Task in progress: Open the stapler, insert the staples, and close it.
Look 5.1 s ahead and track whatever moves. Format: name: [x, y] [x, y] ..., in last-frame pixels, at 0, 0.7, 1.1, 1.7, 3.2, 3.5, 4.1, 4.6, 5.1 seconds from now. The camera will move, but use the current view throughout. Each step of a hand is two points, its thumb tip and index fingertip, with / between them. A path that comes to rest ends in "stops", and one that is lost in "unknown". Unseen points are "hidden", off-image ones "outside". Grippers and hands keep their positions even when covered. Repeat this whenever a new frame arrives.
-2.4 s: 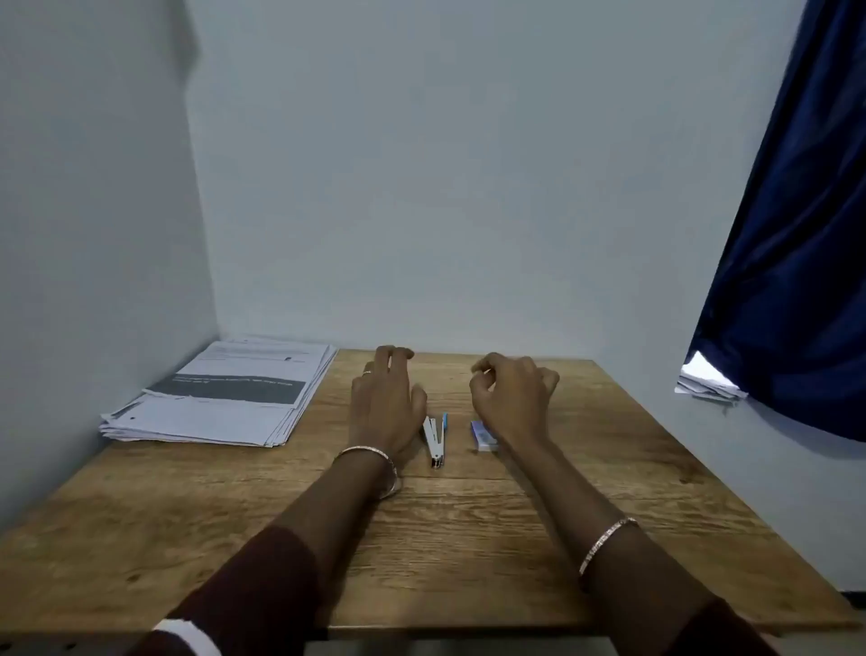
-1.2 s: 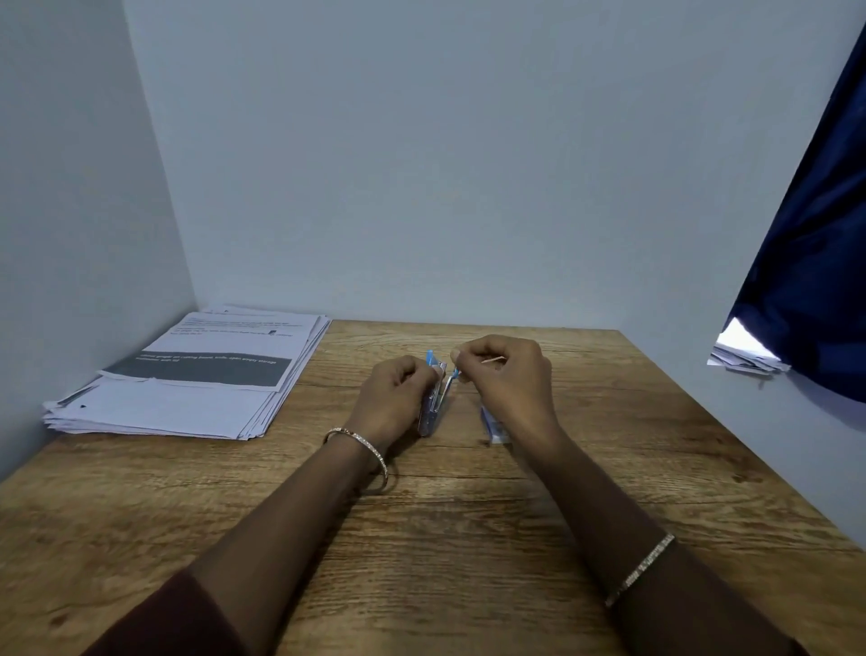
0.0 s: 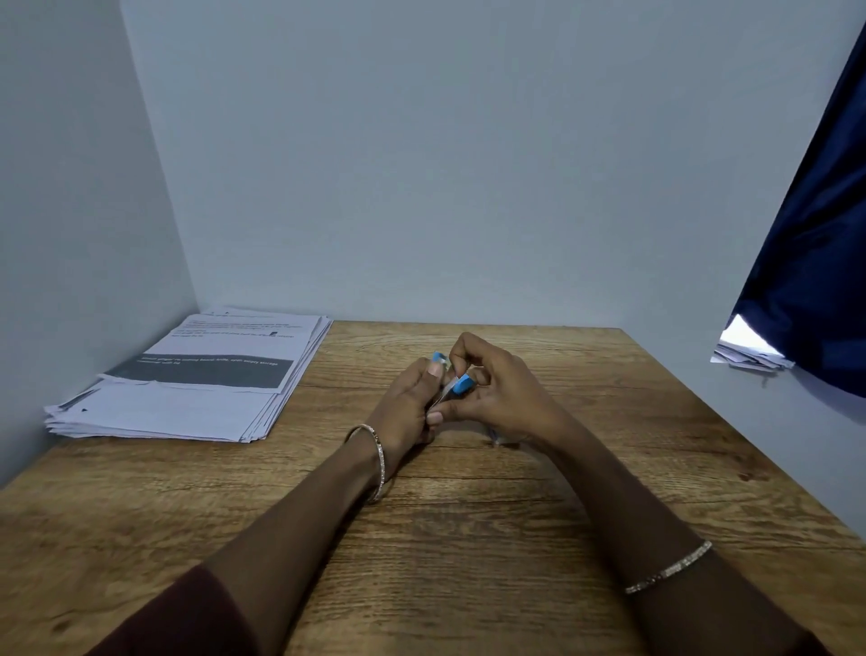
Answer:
blue and silver stapler: [445, 385] [434, 389] [455, 391] [431, 417] [415, 424] [410, 424] [417, 425] stops
left hand: [435, 356]/[444, 382] [377, 321]/[418, 357] [408, 321]/[464, 355] [442, 350]/[458, 382] [420, 362]/[451, 374] [416, 363]/[458, 374] [425, 359]/[457, 398] [419, 352]/[455, 400] [422, 360]/[454, 384]
right hand: [427, 416]/[462, 381] [461, 377]/[481, 349] [487, 349]/[488, 320] [456, 349]/[459, 335] [422, 388]/[427, 380] [410, 395]/[411, 371] [440, 364]/[431, 355] [432, 373]/[429, 365] [430, 376]/[440, 363]

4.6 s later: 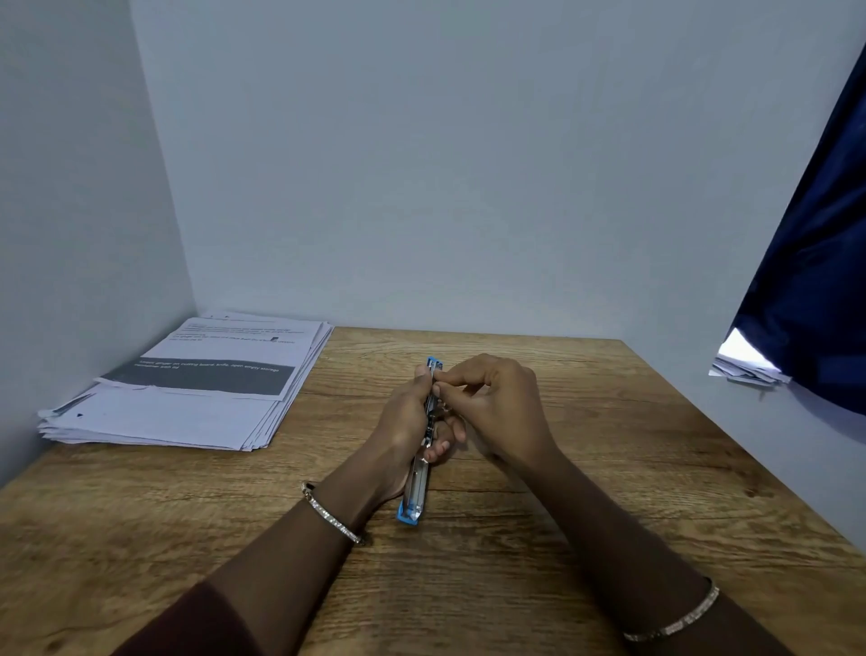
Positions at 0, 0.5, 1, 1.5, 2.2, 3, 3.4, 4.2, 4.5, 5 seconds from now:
blue and silver stapler: [425, 441] [424, 438] [424, 433] [422, 420] [423, 422] [420, 433] [416, 432] stops
small blue and white staple box: [509, 437] [509, 437] [509, 437] [509, 437] [509, 437] [509, 437] [509, 437] [509, 437] [509, 437] [500, 419]
left hand: [425, 362]/[461, 411] [428, 369]/[460, 394] [426, 362]/[466, 395] [420, 353]/[450, 372] [426, 356]/[443, 378] [426, 364]/[450, 391] [421, 366]/[437, 385] [423, 366]/[441, 385] [424, 365]/[443, 384] [452, 389]/[455, 382]
right hand: [438, 383]/[435, 375] [436, 386]/[447, 373] [433, 383]/[439, 376] [426, 383]/[452, 359] [423, 383]/[426, 371] [428, 391]/[428, 394] [495, 343]/[490, 347] [533, 425]/[531, 412] [553, 374]/[549, 370] [483, 442]/[485, 401]

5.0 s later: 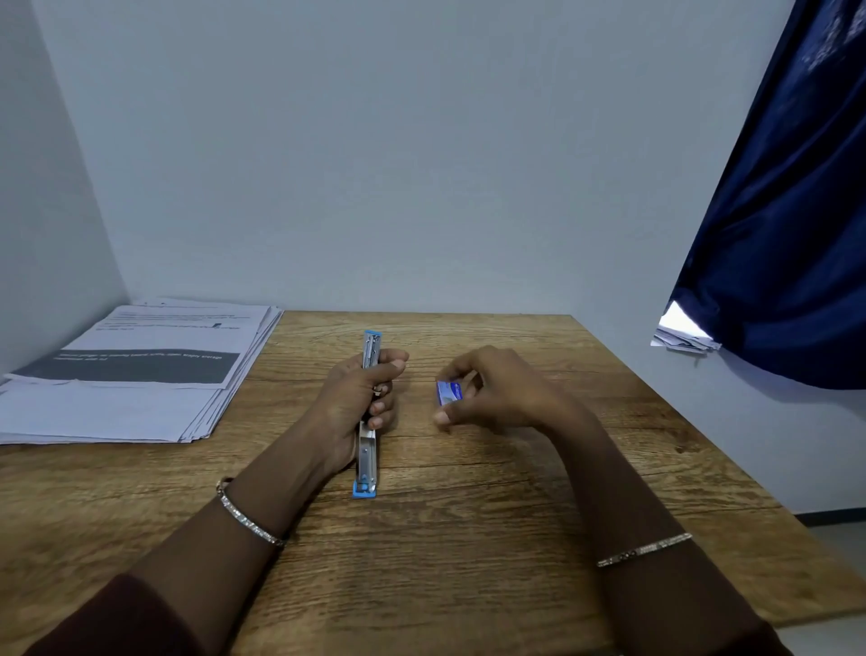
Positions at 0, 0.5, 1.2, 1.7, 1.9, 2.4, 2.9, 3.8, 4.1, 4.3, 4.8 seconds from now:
small blue and white staple box: [449, 394] [408, 363] [398, 355] [389, 350] [386, 348] [393, 349] [397, 354] [399, 360] stops
left hand: [403, 367]/[406, 360] [398, 350]/[398, 342] [382, 343]/[375, 350] [373, 344]/[365, 346] [370, 344]/[364, 348] [383, 344]/[374, 345] [388, 348]/[378, 347] [385, 356]/[378, 358] stops
right hand: [434, 418]/[437, 378] [402, 385]/[403, 344] [413, 373]/[418, 363] [432, 376]/[421, 368] [431, 376]/[422, 357] [427, 369]/[419, 361] [435, 374]/[419, 367] [422, 369]/[422, 371] [427, 350]/[431, 357] [427, 352]/[433, 355] [426, 368]/[429, 357]

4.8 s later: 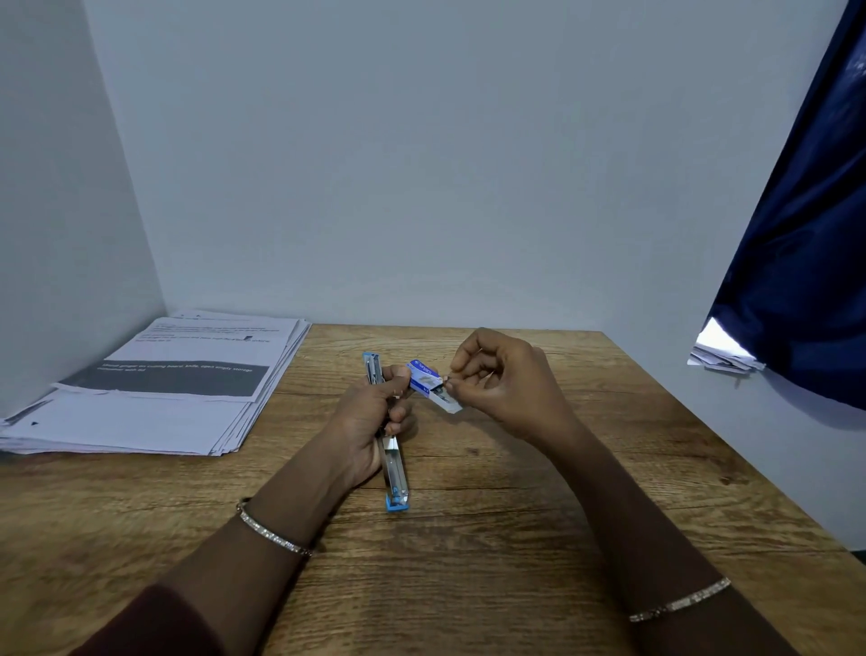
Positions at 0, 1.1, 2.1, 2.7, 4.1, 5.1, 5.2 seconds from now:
blue and silver stapler: [388, 434] [384, 430] [391, 433] [396, 436] [439, 432] stops
small blue and white staple box: [426, 379] [416, 363] [437, 374] [444, 382] [476, 429] stops
strip of staples: hidden [452, 365] hidden hidden [441, 369] [425, 379] [425, 379]
left hand: [410, 375]/[407, 377] [403, 362]/[396, 367] [427, 368]/[427, 356] [431, 373]/[427, 365] [421, 358]/[455, 371] [417, 357]/[438, 360] [419, 356]/[439, 360]
right hand: [453, 387]/[456, 376] [449, 385]/[458, 361] [443, 400]/[452, 376] [451, 408]/[455, 386] [443, 384]/[444, 369] [441, 389]/[432, 378] [444, 391]/[431, 378]

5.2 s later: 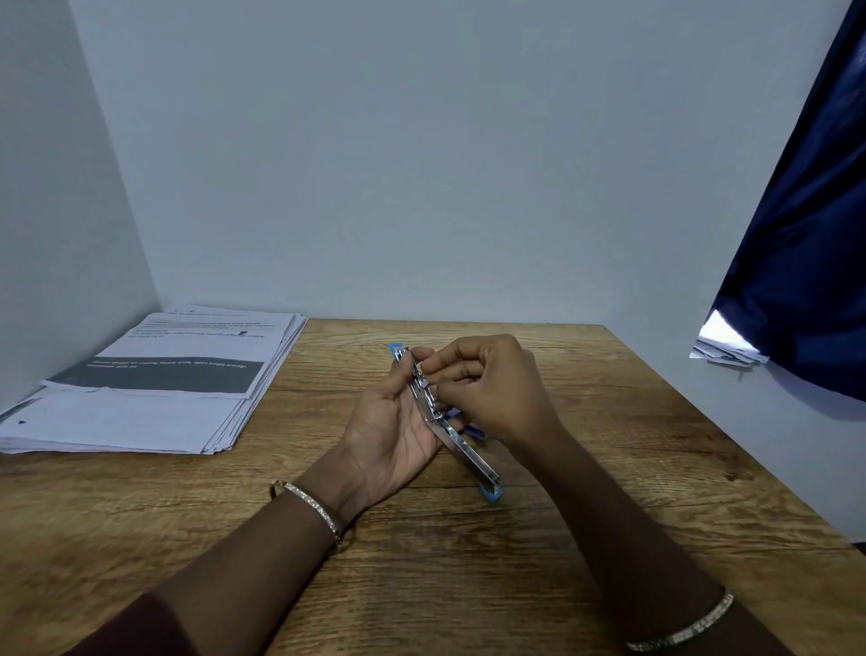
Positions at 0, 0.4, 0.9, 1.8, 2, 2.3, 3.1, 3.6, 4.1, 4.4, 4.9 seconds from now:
blue and silver stapler: [438, 425] [439, 425] [439, 427] [448, 440] [446, 446] [441, 451] [436, 451] [430, 446] stops
strip of staples: [422, 375] [420, 381] [424, 390] [434, 392] [432, 397] hidden hidden hidden hidden hidden hidden
left hand: [416, 351]/[436, 355] [414, 353]/[434, 360] [420, 356]/[441, 361] [430, 365]/[462, 363] [431, 370]/[473, 375] [431, 376]/[486, 393] [427, 375]/[477, 391] [420, 373]/[476, 393] [420, 373]/[470, 375] [417, 366]/[476, 381] [401, 359]/[469, 379]
right hand: [442, 386]/[429, 374] [442, 385]/[422, 369] [435, 390]/[425, 377] [441, 406]/[442, 392] [441, 405]/[441, 393] [447, 408]/[438, 405] [452, 390]/[426, 400] [446, 387]/[414, 386] [428, 388]/[415, 370] [421, 382]/[422, 378] [432, 387]/[408, 373]

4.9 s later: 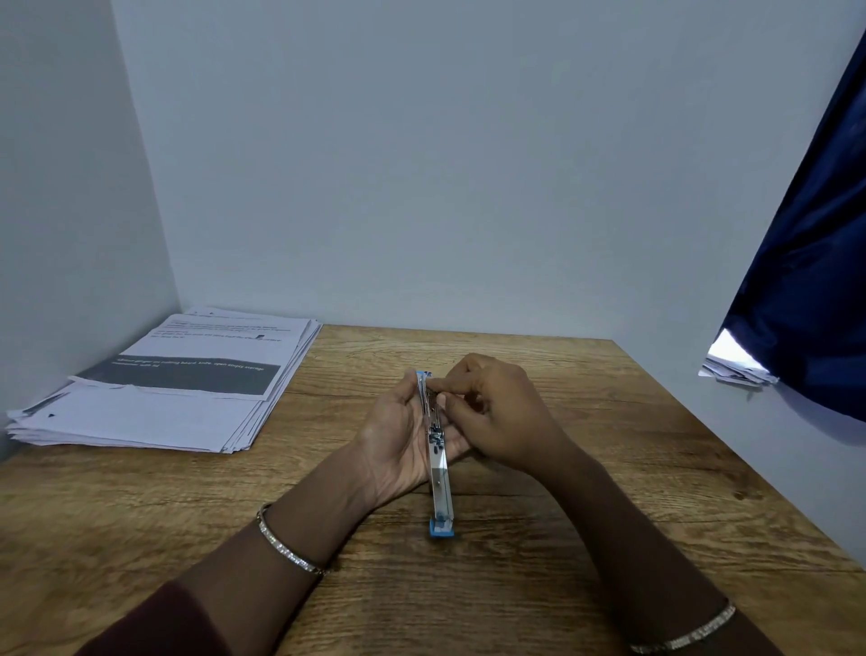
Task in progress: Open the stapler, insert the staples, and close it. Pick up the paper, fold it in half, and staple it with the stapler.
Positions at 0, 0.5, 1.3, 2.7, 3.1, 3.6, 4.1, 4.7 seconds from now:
blue and silver stapler: [437, 449] [434, 449] [418, 427] [431, 352] [452, 357] [435, 392] [419, 431] [416, 447]
printed paper sheet with dark band: [177, 373] [177, 373] [177, 373] [177, 373] [177, 373] [177, 373] [169, 373] [239, 337]
left hand: [415, 367]/[482, 388] [425, 370]/[484, 392] [414, 361]/[431, 369] [445, 353]/[452, 350] [416, 341]/[427, 343] [284, 395]/[249, 390] [256, 366]/[246, 391] [211, 315]/[209, 329]
right hand: [446, 396]/[423, 381] [443, 398]/[431, 393] [455, 434]/[426, 397] [439, 378]/[425, 352] [439, 371]/[440, 359] [414, 410]/[428, 407] [393, 449]/[421, 438] [401, 396]/[407, 395]

